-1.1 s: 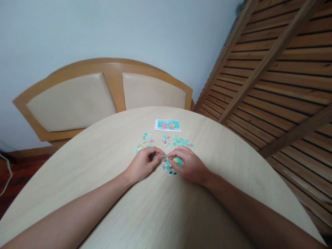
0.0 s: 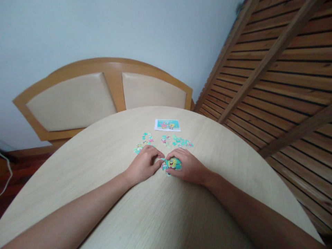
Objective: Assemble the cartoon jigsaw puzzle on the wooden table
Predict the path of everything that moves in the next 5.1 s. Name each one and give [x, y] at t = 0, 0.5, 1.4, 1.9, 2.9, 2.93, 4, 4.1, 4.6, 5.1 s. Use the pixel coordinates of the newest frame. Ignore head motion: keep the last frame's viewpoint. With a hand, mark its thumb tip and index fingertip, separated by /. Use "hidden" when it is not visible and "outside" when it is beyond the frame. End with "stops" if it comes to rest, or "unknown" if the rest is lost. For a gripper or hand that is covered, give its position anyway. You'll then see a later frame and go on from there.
left hand: [163, 161]/[165, 160] [163, 161]/[166, 160] [165, 165]/[168, 162] [166, 167]/[169, 163] [161, 161]/[165, 154] stops
right hand: [167, 170]/[167, 161] [167, 170]/[166, 160] [188, 147]/[183, 142] [174, 153]/[173, 150] [170, 168]/[164, 157] [170, 168]/[164, 157] [168, 171]/[164, 165] stops

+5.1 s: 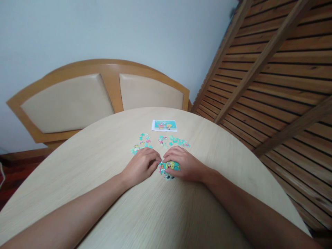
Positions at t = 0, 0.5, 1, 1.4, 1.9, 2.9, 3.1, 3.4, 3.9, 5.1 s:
right hand: [165, 171]/[163, 164] [165, 171]/[162, 165] [175, 150]/[170, 150] [183, 146]/[180, 142] [180, 147]/[175, 145] [184, 146]/[183, 139] [184, 146]/[184, 138] [184, 146]/[183, 136] [184, 146]/[183, 135] [167, 158]/[165, 142]

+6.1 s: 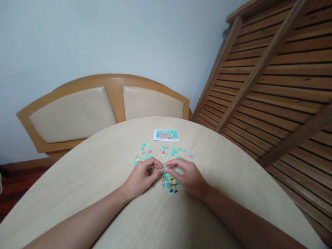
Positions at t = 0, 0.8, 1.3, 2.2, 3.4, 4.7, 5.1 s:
partly assembled SpongeBob puzzle: [171, 182] [171, 182] [171, 182] [171, 182] [171, 182] [172, 173] [172, 175]
whitish patterned puzzle piece: [165, 168] [165, 169] [165, 168] [165, 169] [164, 171] [167, 178] [167, 180]
left hand: [163, 170]/[162, 169] [165, 172]/[164, 168] [166, 172]/[164, 168] [165, 170]/[164, 168] [161, 174]/[164, 168] [166, 180]/[168, 177] [166, 180]/[168, 178]

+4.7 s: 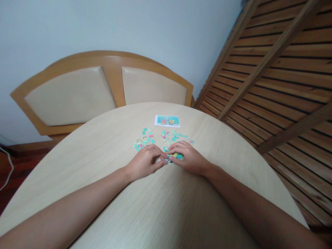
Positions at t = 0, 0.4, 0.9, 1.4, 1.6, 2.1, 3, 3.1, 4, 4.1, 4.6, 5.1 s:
partly assembled SpongeBob puzzle: [173, 156] [173, 157] [174, 158] [174, 159] [174, 159] [175, 159] [175, 161] [175, 161] [175, 161] [175, 161] [173, 164] [172, 163]
whitish patterned puzzle piece: [168, 160] [168, 161] [169, 163] [169, 165] [169, 166] [169, 168] [169, 168] [169, 168] [169, 168] [169, 168] hidden hidden
turquoise and white puzzle piece: hidden hidden hidden hidden hidden [164, 135] [164, 134] [164, 135] [168, 153] [167, 153] [164, 150] [163, 153]
left hand: [167, 162]/[168, 160] [167, 162]/[169, 160] [168, 166]/[168, 165] [170, 169]/[170, 169] [169, 170]/[169, 169] [165, 157]/[166, 152] [167, 162]/[166, 149] [166, 161]/[166, 149] [166, 159]/[167, 149] [164, 158]/[167, 149] [163, 152]/[166, 150] [161, 150]/[162, 152]
right hand: [170, 158]/[166, 155] [170, 158]/[165, 157] [170, 158]/[166, 157] [170, 159]/[166, 158] [170, 159]/[166, 159] [171, 155]/[168, 155] [165, 138]/[163, 133] [163, 136]/[163, 134] [167, 154]/[169, 155] [166, 155]/[168, 156] [165, 154]/[166, 155] [167, 164]/[165, 153]

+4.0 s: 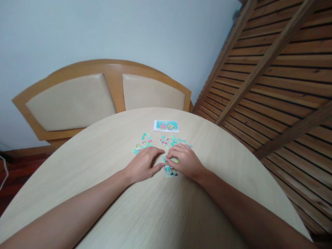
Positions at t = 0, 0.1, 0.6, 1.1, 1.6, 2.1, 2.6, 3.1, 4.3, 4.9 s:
turquoise puzzle piece: hidden hidden hidden hidden hidden hidden hidden hidden [185, 142] [163, 153]
left hand: [165, 164]/[166, 154] [163, 163]/[166, 155] [162, 157]/[165, 155] [159, 155]/[160, 157] [160, 156]/[161, 158] [160, 158]/[161, 159] [159, 159]/[161, 159] [153, 153]/[154, 147] [164, 168]/[165, 159] [160, 154]/[161, 153]
right hand: [166, 159]/[168, 160] [165, 160]/[166, 161] [164, 159]/[165, 161] [166, 169]/[164, 158] [165, 169]/[162, 159] [164, 170]/[162, 160] [164, 171]/[162, 163] [176, 148]/[177, 137] [186, 143]/[185, 135] [166, 154]/[167, 139]

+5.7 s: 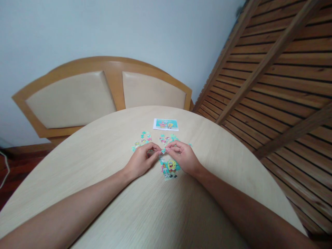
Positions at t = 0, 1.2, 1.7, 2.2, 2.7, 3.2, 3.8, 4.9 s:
left hand: [161, 152]/[161, 154] [161, 155]/[162, 158] [162, 163]/[164, 156] [163, 164]/[164, 158] [163, 164]/[165, 158] [163, 164]/[165, 158] [163, 163]/[164, 157] [158, 157]/[161, 148]
right hand: [165, 150]/[165, 150] [165, 156]/[166, 154] [166, 156]/[163, 149] [166, 156]/[165, 156] [166, 157]/[164, 156] [167, 154]/[163, 154] [167, 157]/[164, 152] [169, 151]/[166, 146]

